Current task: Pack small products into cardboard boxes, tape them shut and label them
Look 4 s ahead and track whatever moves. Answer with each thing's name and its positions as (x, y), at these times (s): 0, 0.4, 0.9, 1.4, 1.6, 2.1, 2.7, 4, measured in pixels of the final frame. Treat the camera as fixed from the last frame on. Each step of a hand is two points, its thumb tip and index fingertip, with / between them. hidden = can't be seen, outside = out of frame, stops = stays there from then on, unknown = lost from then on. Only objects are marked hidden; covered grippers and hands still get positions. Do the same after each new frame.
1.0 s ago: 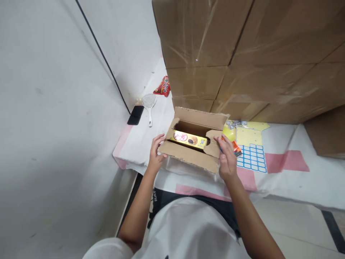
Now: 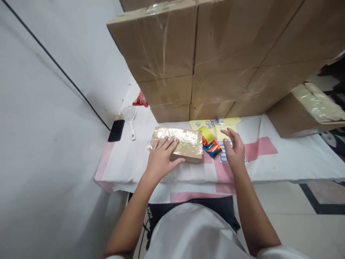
orange and blue tape dispenser with yellow roll: (209, 142) (211, 147) (224, 164) (245, 190) (256, 204) (255, 190) (238, 209) (269, 138)
strip of clear tape: hidden hidden hidden hidden hidden (240, 221) hidden (199, 167)
left hand: (183, 158)/(179, 140) (182, 156)/(180, 139) (226, 181)/(225, 181) (235, 203)/(236, 202) (248, 223)/(249, 224) (242, 224)/(234, 218) (224, 217)/(224, 219) (190, 169)/(182, 167)
right hand: (219, 139)/(221, 129) (208, 140)/(207, 139) unknown

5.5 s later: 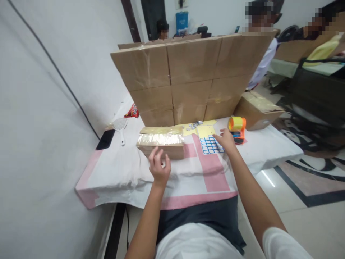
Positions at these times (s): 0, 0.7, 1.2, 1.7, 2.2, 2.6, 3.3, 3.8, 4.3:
sheet of blue-bordered labels: (210, 140) (211, 136) (218, 124) (227, 142) (216, 138) (219, 137) (215, 139) stops
small blue-bordered label: hidden hidden hidden hidden hidden (206, 137) (182, 150) stops
left hand: (170, 156)/(168, 149) (205, 139)/(202, 134) (214, 139)/(208, 128) (216, 141)/(217, 137) (210, 136)/(212, 133) (207, 141)/(206, 133) (172, 140)/(171, 132) (163, 136)/(164, 131) (162, 137)/(162, 131)
right hand: (212, 134)/(217, 130) (214, 138)/(215, 136) (216, 132)/(214, 135) (219, 139)/(216, 143) (219, 139)/(217, 143) (215, 135)/(212, 134) (189, 148)/(185, 150) (182, 151)/(181, 154) (182, 150)/(181, 153)

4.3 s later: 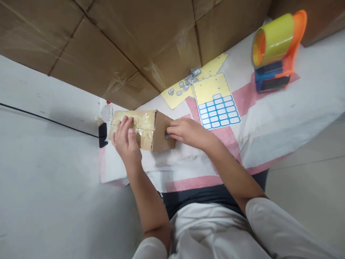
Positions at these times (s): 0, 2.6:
cardboard box with taped flaps: (143, 129) outside
left hand: (130, 129)/(132, 118) (166, 135)/(166, 133)
right hand: (169, 135)/(170, 138) outside

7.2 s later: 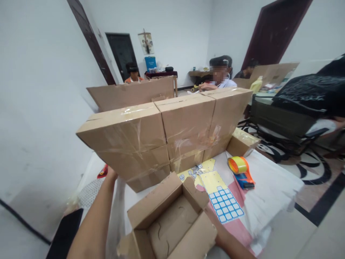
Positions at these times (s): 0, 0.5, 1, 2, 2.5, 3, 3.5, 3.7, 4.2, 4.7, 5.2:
cardboard box with taped flaps: hidden hidden (167, 225) (174, 224) (168, 217) (174, 223) (170, 215) (170, 217) (173, 215) (176, 225) (176, 225)
orange and blue tape dispenser with yellow roll: (240, 172) (240, 172) (240, 172) (240, 172) (240, 172) (240, 172) (240, 172) (240, 172) (238, 172) (235, 197) (223, 228)
teal and pink wipes pack: hidden hidden (196, 226) (185, 228) (185, 228) hidden hidden hidden hidden hidden hidden

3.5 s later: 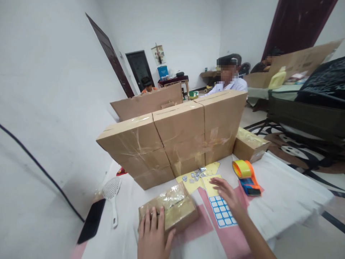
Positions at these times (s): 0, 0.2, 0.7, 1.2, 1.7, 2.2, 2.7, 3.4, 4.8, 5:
orange and blue tape dispenser with yellow roll: (246, 177) (246, 177) (242, 176) (227, 200) (212, 228) (224, 222) (245, 204) (243, 201) outside outside
left hand: (167, 227)/(163, 209) (164, 228)/(159, 210) (166, 233)/(161, 214) (206, 245)/(202, 222) (208, 255)/(204, 228) (223, 241)/(224, 244) (244, 219)/(253, 233) (239, 241)/(243, 256) outside outside/(177, 258)
right hand: (217, 189)/(213, 180) (245, 189)/(243, 185) (242, 169)/(243, 163) (233, 193)/(225, 193) (206, 231)/(201, 216) (219, 232)/(214, 215) (244, 199)/(239, 193) (245, 187)/(243, 190) (252, 236)/outside outside

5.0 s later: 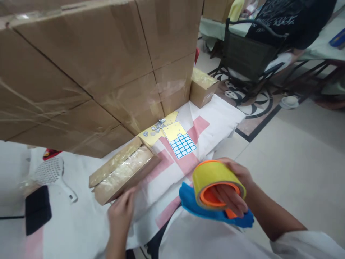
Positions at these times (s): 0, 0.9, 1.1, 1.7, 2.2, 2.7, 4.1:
cardboard box with taped flaps: (124, 171) (124, 171) (124, 171) (124, 171) (124, 171) (129, 164) (126, 165)
orange and blue tape dispenser with yellow roll: (217, 194) (193, 112) stops
strip of clear tape: hidden (144, 214) (140, 203) (116, 193) (95, 200) (105, 184) hidden
left hand: (140, 194)/(144, 192) (137, 207)/(141, 206) (134, 196)/(139, 194) (115, 194)/(125, 185) (101, 218)/(96, 204) (116, 203)/(107, 191) (175, 169)/(168, 161)
right hand: (225, 162)/(215, 187) (194, 102)/(197, 100) (168, 133)/(166, 132) (108, 188)/(115, 189) (84, 192)/(95, 188) (100, 176)/(101, 171) (179, 139)/(184, 128)

